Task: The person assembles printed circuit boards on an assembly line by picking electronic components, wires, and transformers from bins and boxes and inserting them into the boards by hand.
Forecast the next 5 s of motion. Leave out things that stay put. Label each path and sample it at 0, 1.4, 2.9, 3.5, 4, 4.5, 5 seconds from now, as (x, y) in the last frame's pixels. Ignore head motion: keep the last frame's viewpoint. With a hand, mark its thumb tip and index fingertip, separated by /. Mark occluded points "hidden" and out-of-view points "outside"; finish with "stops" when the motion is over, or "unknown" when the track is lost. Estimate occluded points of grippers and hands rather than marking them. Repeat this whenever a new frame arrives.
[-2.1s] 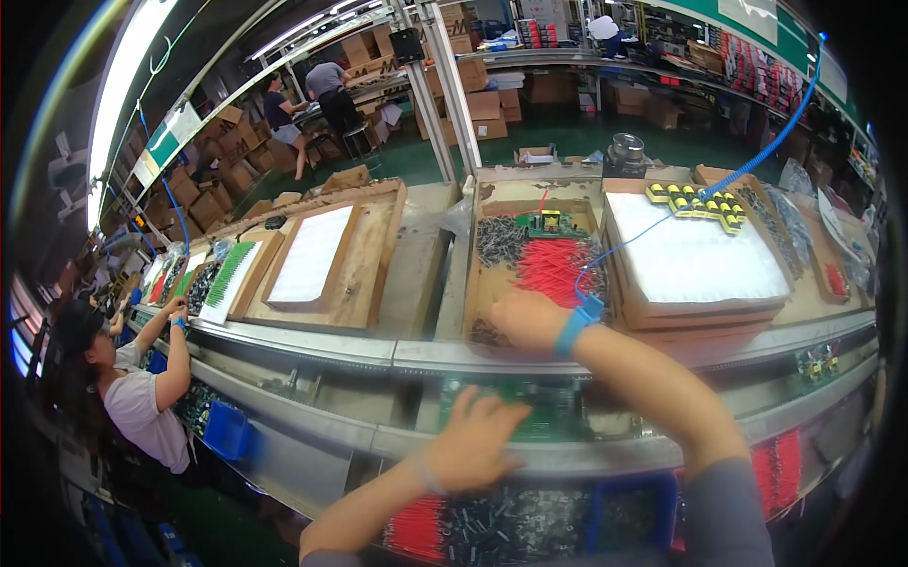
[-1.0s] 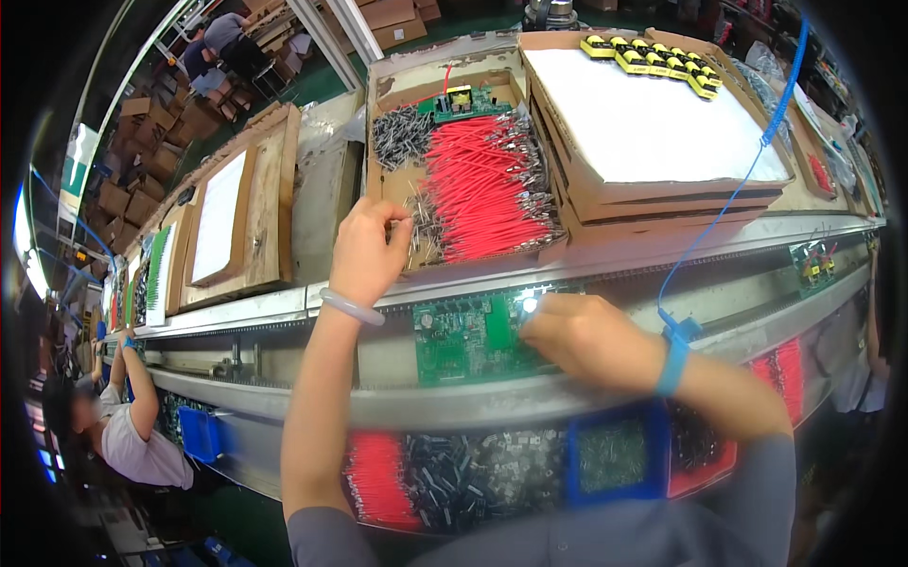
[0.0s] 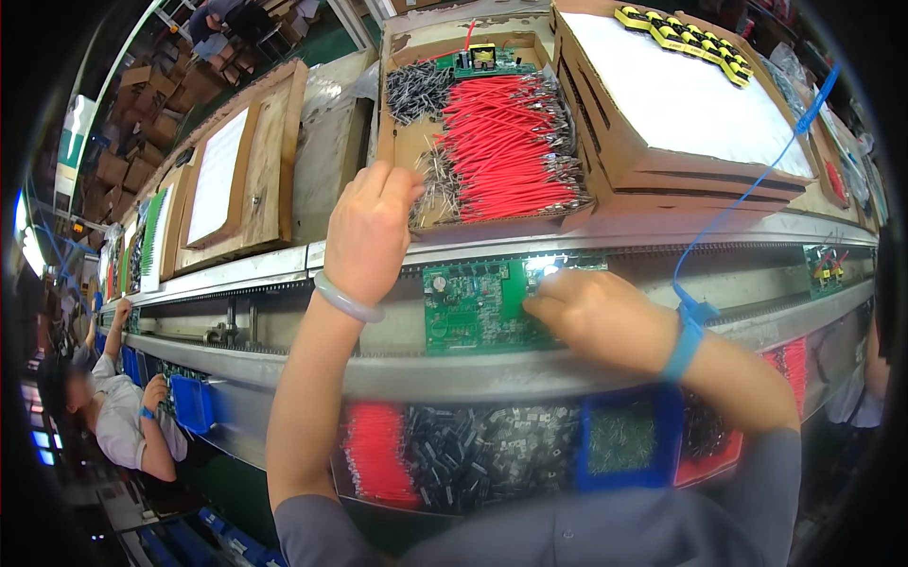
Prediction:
left hand: (414, 192)/(412, 185) (411, 323)/(415, 310) (406, 334)/(417, 304) (616, 411)/(629, 395) (688, 404)/(683, 403) (717, 396)/(727, 384) (691, 421)/(699, 406)
right hand: (559, 322)/(547, 311) (557, 326)/(558, 320) (710, 400)/(714, 388) (696, 419)/(692, 409) (720, 419)/(726, 405) (707, 366)/(711, 349) (615, 312)/(615, 303)

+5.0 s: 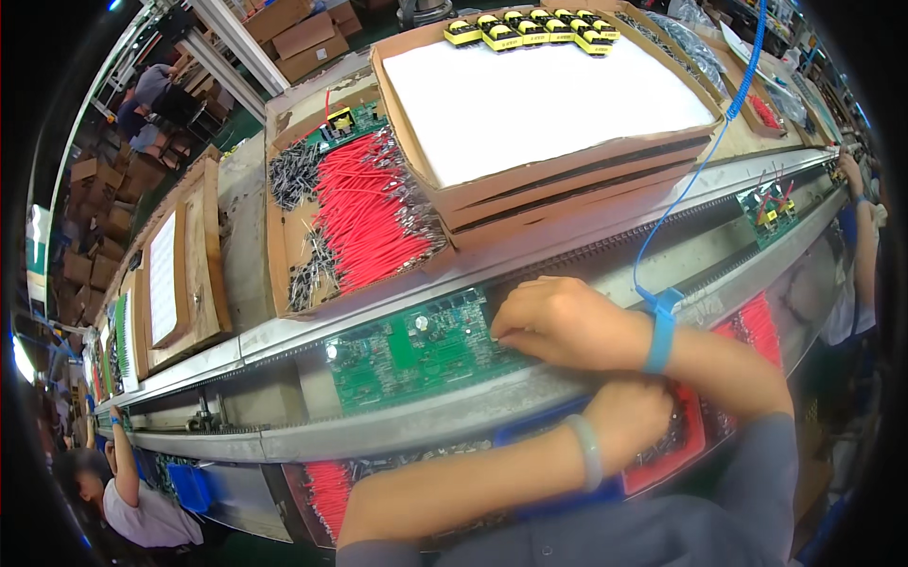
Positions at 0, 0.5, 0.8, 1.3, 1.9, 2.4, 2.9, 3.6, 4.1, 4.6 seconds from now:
left hand: (642, 420)/(649, 402) (651, 433)/(653, 419) (629, 478)/(644, 460) (413, 439)/(415, 425) (381, 381)/(382, 369) (381, 382)/(383, 371) (394, 379)/(382, 378) (402, 388)/(394, 374) (584, 473)/(582, 464) (588, 469)/(590, 457)
right hand: (511, 340)/(507, 332) (514, 345)/(506, 338) (522, 348)/(513, 342) (518, 348)/(509, 344) (535, 389)/(510, 373) (567, 458)/(543, 442) (574, 477)/(574, 468) (565, 474)/(557, 465) (524, 396)/(511, 387) (506, 371)/(484, 362)

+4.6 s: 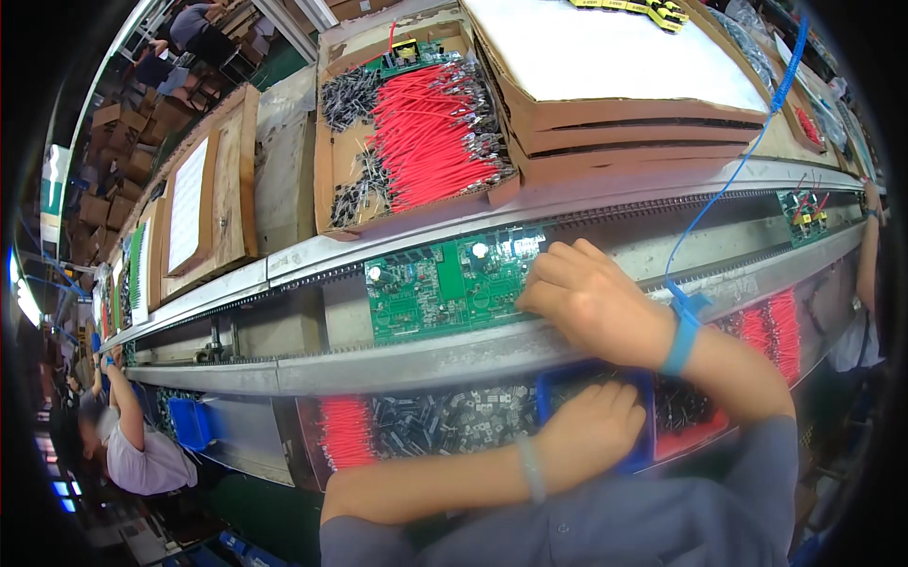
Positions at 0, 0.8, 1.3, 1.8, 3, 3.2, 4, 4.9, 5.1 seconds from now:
left hand: (616, 432)/(620, 419) (611, 436)/(619, 418) (434, 376)/(441, 363) (406, 333)/(404, 324) (412, 331)/(408, 323) (413, 331)/(408, 323) (410, 334)/(411, 321) (479, 428)/(497, 410) (491, 428)/(506, 412)
right hand: (553, 315)/(532, 302) (545, 317)/(532, 305) (540, 316)/(539, 312) (500, 447)/(497, 434) (492, 447)/(488, 435) (493, 451)/(489, 439) (502, 458)/(500, 450) (534, 308)/(534, 302) (534, 305)/(536, 302)

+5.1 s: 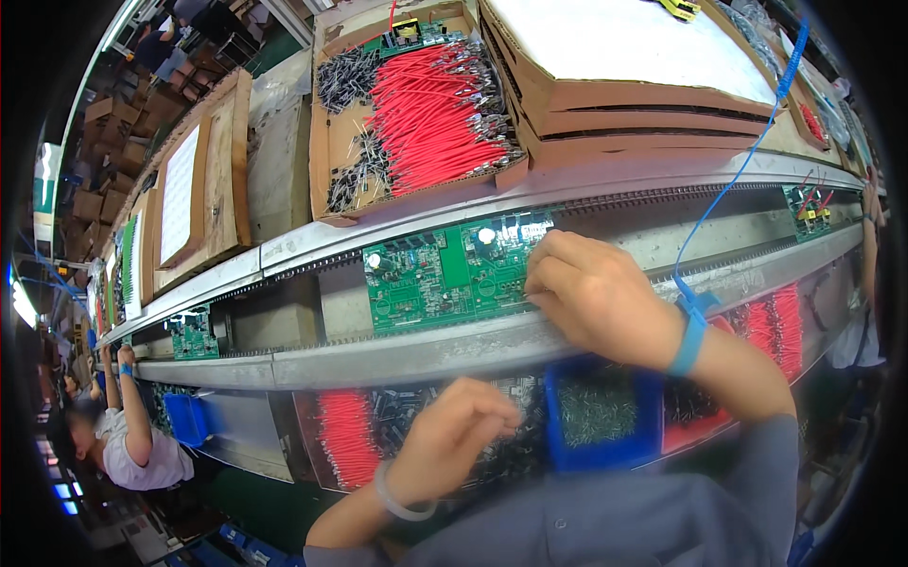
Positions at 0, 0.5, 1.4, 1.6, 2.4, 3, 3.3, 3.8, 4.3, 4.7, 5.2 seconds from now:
small silver metal terminal: hidden hidden hidden hidden hidden hidden hidden (379, 328) (378, 336) (382, 325) (397, 322)
left hand: (498, 422)/(513, 406) (483, 420)/(495, 394) (491, 315)/(488, 308) (488, 312)/(487, 304) (488, 312)/(490, 305) (488, 313)/(488, 302) (497, 314)/(500, 302) (390, 334)/(397, 308) (375, 347)/(374, 332) (377, 336)/(378, 323) (389, 328)/(389, 318)
right hand: (543, 294)/(545, 291) (542, 296)/(543, 290) (489, 430)/(490, 415) (481, 424)/(484, 410) (484, 429)/(482, 412) (492, 440)/(492, 426) (499, 445)/(496, 430) (489, 377)/(488, 365) (435, 315)/(439, 306) (433, 326)/(429, 316) (476, 418)/(473, 399)

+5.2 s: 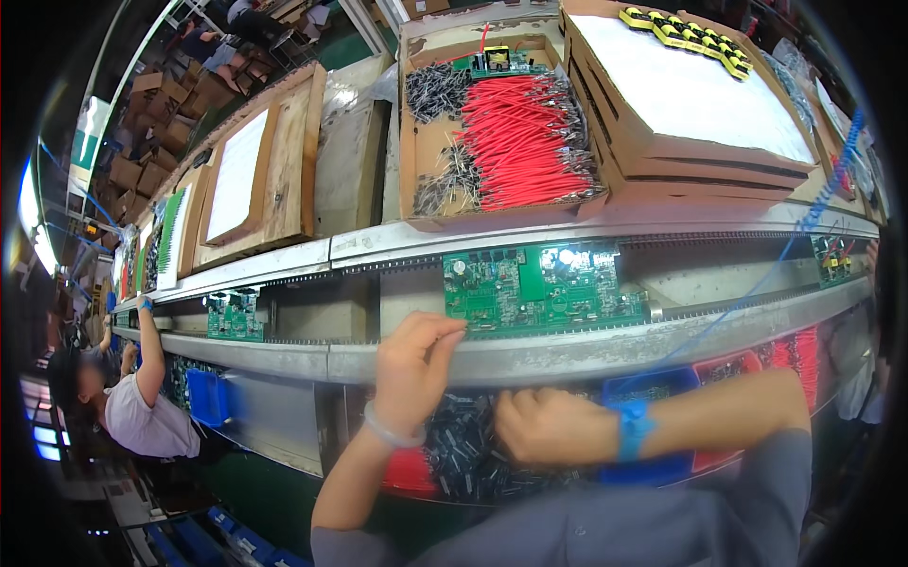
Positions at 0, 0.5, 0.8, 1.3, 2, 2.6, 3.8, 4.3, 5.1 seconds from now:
small black capacitor: hidden hidden hidden hidden hidden (494, 423) (486, 402) (455, 360) (444, 316)
left hand: (456, 333)/(458, 324) (454, 330)/(459, 321) (458, 332)/(462, 322) (470, 384)/(481, 374) (474, 430)/(483, 417) (483, 434)/(500, 410) (467, 413)/(473, 393) (441, 373)/(445, 350) (440, 322)/(439, 309)
right hand: (524, 429)/(523, 410) (531, 429)/(533, 418) (546, 436)/(541, 421) (581, 299)/(574, 280) (573, 306)/(564, 293) (569, 302)/(561, 290) unknown

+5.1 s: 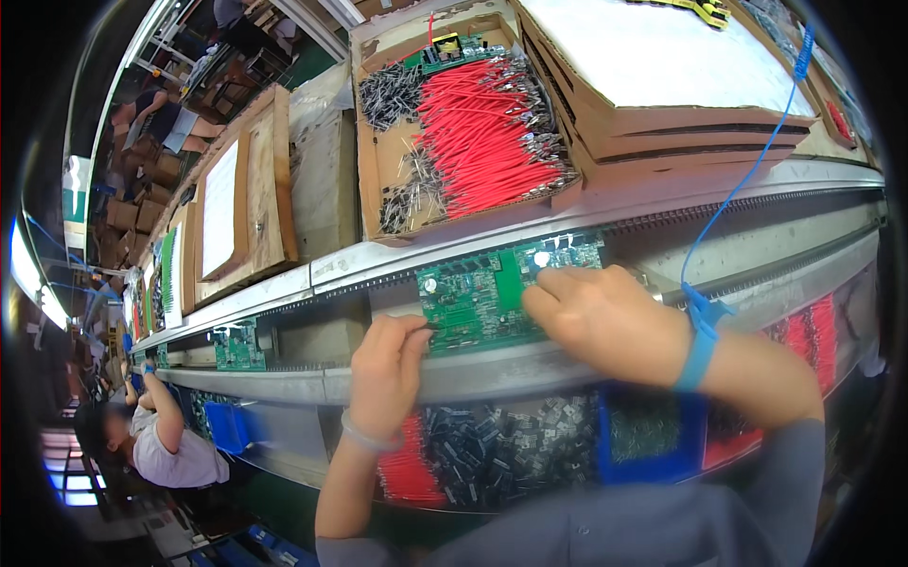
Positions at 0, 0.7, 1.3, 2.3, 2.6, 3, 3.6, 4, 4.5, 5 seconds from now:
yellow and black transformer: outside outside outside outside outside (566, 198) (527, 296) (534, 300) (525, 302) (525, 302)
yellow and black transformer: (714, 16) (714, 16) (714, 16) (693, 11) (708, 5) (712, 24) (711, 18) (707, 17) (719, 3) (691, 266)
left hand: (425, 336)/(422, 324) (428, 327)/(428, 319) (428, 350)/(435, 304) (610, 12)/outside outside (573, 227)/(549, 162) (516, 316)/(532, 279) (525, 321)/(543, 286) (497, 313)/(488, 308) (480, 306)/(472, 299)
right hand: (561, 319)/(551, 309) (554, 322)/(551, 312) (555, 319)/(550, 307) (698, 30)/(696, 9) (709, 16)/(700, 1) (711, 27)/(707, 6) (713, 22)/(712, 12) (707, 23)/(707, 2) (714, 10)/outside (692, 283)/(687, 260)

